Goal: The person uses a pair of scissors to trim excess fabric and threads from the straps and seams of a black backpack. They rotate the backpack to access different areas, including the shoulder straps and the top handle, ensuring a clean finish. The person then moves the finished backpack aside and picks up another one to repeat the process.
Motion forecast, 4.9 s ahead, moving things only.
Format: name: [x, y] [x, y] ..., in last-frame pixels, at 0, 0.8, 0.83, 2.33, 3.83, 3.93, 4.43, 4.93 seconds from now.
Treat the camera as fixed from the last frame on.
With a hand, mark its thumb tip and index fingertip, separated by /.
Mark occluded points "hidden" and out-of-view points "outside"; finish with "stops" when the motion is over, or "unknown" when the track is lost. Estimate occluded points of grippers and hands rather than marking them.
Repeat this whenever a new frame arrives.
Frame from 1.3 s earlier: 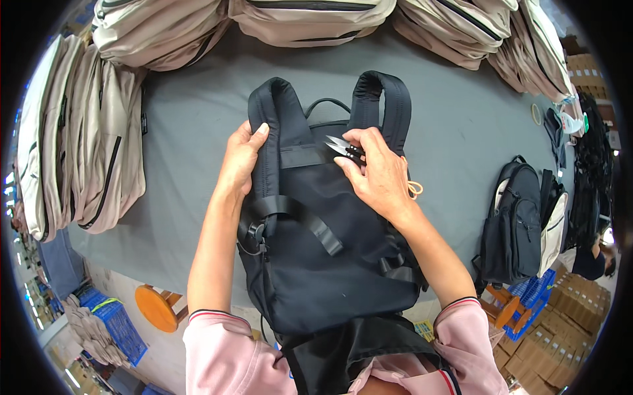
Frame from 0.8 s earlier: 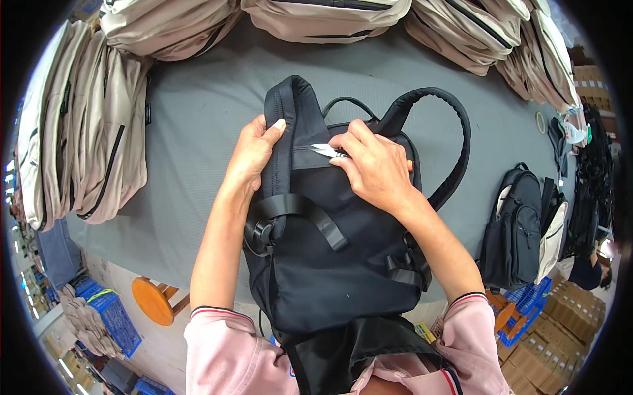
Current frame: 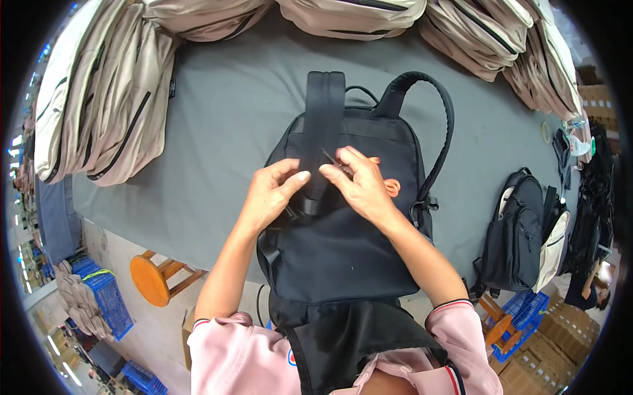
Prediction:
black backpack: [348, 209] [348, 230] [346, 229] [348, 251] [353, 239] [354, 240] [355, 256] [354, 239]
thread snips (small scissors): [339, 165] [382, 163] [384, 159] [376, 253] [380, 272] [381, 272] [388, 255] [339, 260]
left hand: [307, 173]/[307, 170] [303, 337]/[305, 321] [295, 366]/[304, 353] [356, 285]/[328, 264] [354, 287]/[352, 259] [354, 287]/[353, 261] [318, 296]/[308, 280] [297, 284]/[306, 275]
right hand: [322, 170]/[333, 168] [352, 157]/[362, 169] [357, 154]/[362, 165] [358, 246]/[366, 250] [379, 275]/[388, 267] [379, 276]/[388, 268] [378, 265]/[384, 249] [329, 253]/[297, 263]

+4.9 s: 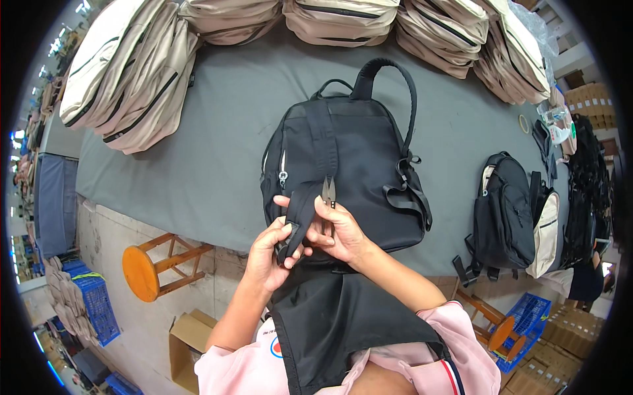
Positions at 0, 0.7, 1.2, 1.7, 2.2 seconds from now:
thread snips (small scissors): [329, 197] [355, 167] [368, 197] [356, 201] [350, 204]
left hand: [290, 223]/[299, 219] [347, 249]/[344, 239] [338, 221]/[323, 192] [350, 232]/[327, 195] [347, 233]/[328, 197]
right hand: [320, 188]/[291, 202] [335, 168]/[323, 176] [358, 207]/[367, 184] [359, 209]/[359, 192] [353, 213]/[355, 194]

